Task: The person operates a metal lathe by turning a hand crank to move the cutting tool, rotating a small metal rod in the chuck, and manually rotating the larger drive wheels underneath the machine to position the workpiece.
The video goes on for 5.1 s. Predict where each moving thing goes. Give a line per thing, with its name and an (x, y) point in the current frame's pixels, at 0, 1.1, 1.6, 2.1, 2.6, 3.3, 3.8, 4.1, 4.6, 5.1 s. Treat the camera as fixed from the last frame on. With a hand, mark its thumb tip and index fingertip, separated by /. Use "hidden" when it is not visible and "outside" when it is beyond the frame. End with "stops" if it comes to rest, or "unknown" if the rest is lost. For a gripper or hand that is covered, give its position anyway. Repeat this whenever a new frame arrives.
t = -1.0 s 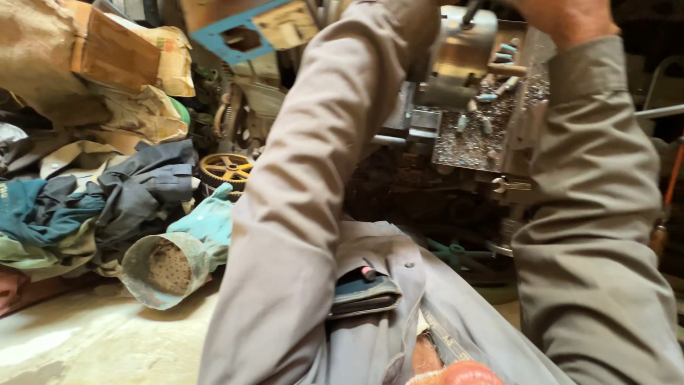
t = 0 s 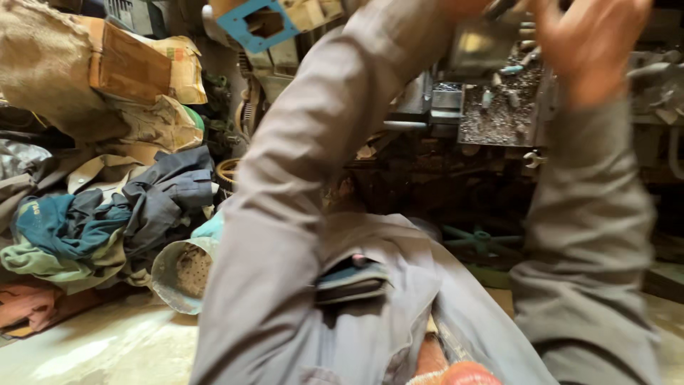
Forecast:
T-handle chuck key: (499, 9) (431, 117) (414, 118) (414, 118) (414, 118) (414, 118) (414, 118) (414, 118) hidden hidden
large silver-rimmed handwheel: hidden (626, 206) (596, 196) (608, 209) (594, 199) (590, 205) (582, 201) (580, 203) (570, 197) (564, 195)
small steel feed crank wheel: hidden (548, 215) (548, 215) (548, 215) (548, 215) (548, 215) (548, 215) (521, 211) (508, 211) (500, 212)
lathe carriage with tool post and lever: hidden (612, 102) (612, 102) (612, 102) (612, 102) (575, 101) (576, 96) (580, 94) (567, 97) (560, 89)
left hand: (448, 51)/(469, 29) (406, 134)/(402, 116) (288, 119)/(276, 110) (250, 65)/(206, 49) (304, 45)/(257, 23) (482, 201)/(478, 200) (489, 225)/(486, 227) (475, 223)/(464, 232) stops
right hand: (518, 34)/(557, 34) (577, 222)/(612, 231) (529, 198)/(549, 199) (534, 201)/(551, 205) (583, 226)/(586, 226) (539, 233)/(540, 236) (548, 236)/(548, 236) (562, 219)/(568, 218) (507, 216)/(517, 219) (547, 199)/(564, 199)

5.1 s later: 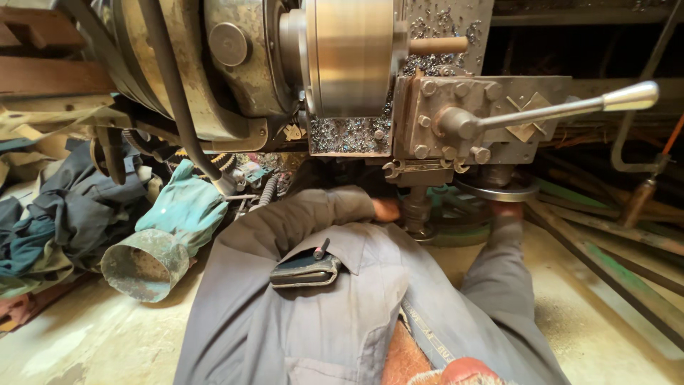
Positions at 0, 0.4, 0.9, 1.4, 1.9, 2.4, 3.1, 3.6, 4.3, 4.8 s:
large silver-rimmed handwheel: (496, 187) (493, 189) (496, 189) (496, 189) (496, 189) (496, 189) (493, 194) (498, 195) (502, 190) (516, 193)
lathe carriage with tool post and lever: (451, 122) (451, 125) (466, 126) (453, 120) (460, 123) (459, 123) (450, 118) (452, 116) (449, 111) (458, 109)
left hand: (405, 217)/(400, 219) (408, 218)/(401, 220) (405, 221)/(401, 220) (400, 214)/(404, 208) (400, 214)/(405, 203) (399, 229)/(401, 209) (398, 242)/(397, 226) (364, 223)/(369, 218) (81, 155)/outside (66, 132)/outside
right hand: (487, 180)/(506, 176) (512, 197)/(535, 196) (420, 254)/(411, 243) (429, 243)/(422, 237) (427, 250)/(420, 245) (426, 234)/(420, 226) (494, 209)/(507, 194) (472, 199)/(496, 198) (464, 192)/(484, 196) (502, 175)/(517, 173)

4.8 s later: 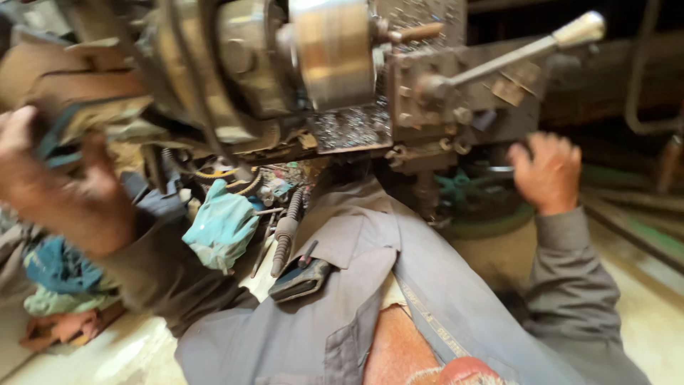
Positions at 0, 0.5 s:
left hand: (101, 135)/(34, 117) (298, 79)/outside
right hand: (506, 151)/(522, 148) (516, 84)/(551, 59)

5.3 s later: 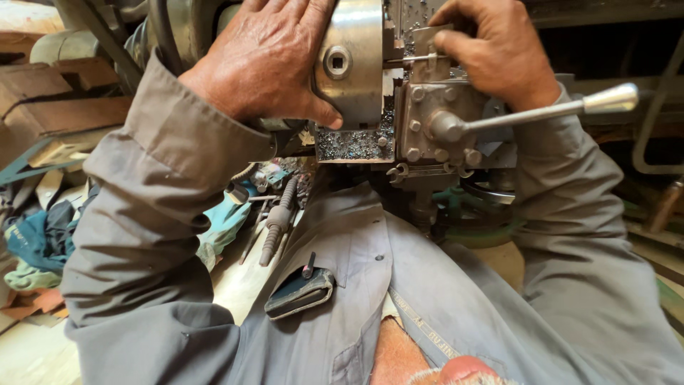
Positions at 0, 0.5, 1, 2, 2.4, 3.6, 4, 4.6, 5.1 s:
round steel lathe chuck: hidden (348, 86) (348, 86) hidden hidden (345, 147) (345, 147) (345, 147) (345, 89)
small metal depth gauge: (430, 53) (506, 128) (512, 154) (512, 154) (512, 154) (512, 154) (512, 154) (512, 154) (532, 133)
large silver-rimmed handwheel: (489, 189) (489, 189) (489, 189) (496, 201) (498, 200) (495, 210) (494, 210) (504, 202) (504, 202)
lathe carriage with tool post and lever: (442, 126) (442, 126) (442, 126) (442, 126) (442, 126) (442, 141) stops
right hand: (448, 35)/(443, 28) (532, 111)/(535, 107) (547, 155)/(544, 149) (506, 223)/(524, 200) (507, 220)/(520, 197) (491, 226)/(518, 207) (488, 225)/(519, 210) (533, 164)/(560, 143) (510, 148)/(555, 105)

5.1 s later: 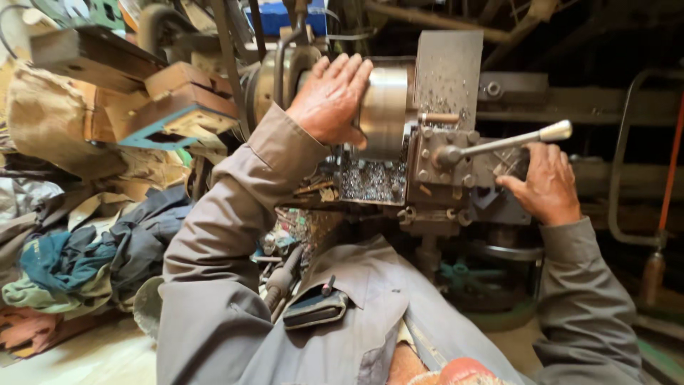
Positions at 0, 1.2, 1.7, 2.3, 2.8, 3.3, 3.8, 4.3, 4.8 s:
round steel lathe chuck: (381, 110) (380, 111) (386, 109) (387, 98) stops
small metal depth gauge: (511, 164) (460, 87) (450, 88) (437, 92) (437, 91) (440, 87) (439, 87) (440, 95) (442, 98)
left hand: (359, 151)/(365, 60) (363, 158)/(371, 62) (367, 155)/(376, 60) (368, 150)/(374, 54) (367, 148)/(377, 52) (369, 148)/(376, 52) (369, 148)/(377, 51) (370, 154)/(376, 57) (370, 155)/(377, 57)
right hand: (498, 180)/(526, 148) (488, 87)/(481, 89) (465, 86)/(464, 86) (443, 95)/(440, 87) (444, 95)/(442, 88) (446, 91)/(444, 83) (445, 91)/(444, 83) (444, 97)/(444, 91) (447, 98)/(447, 94)

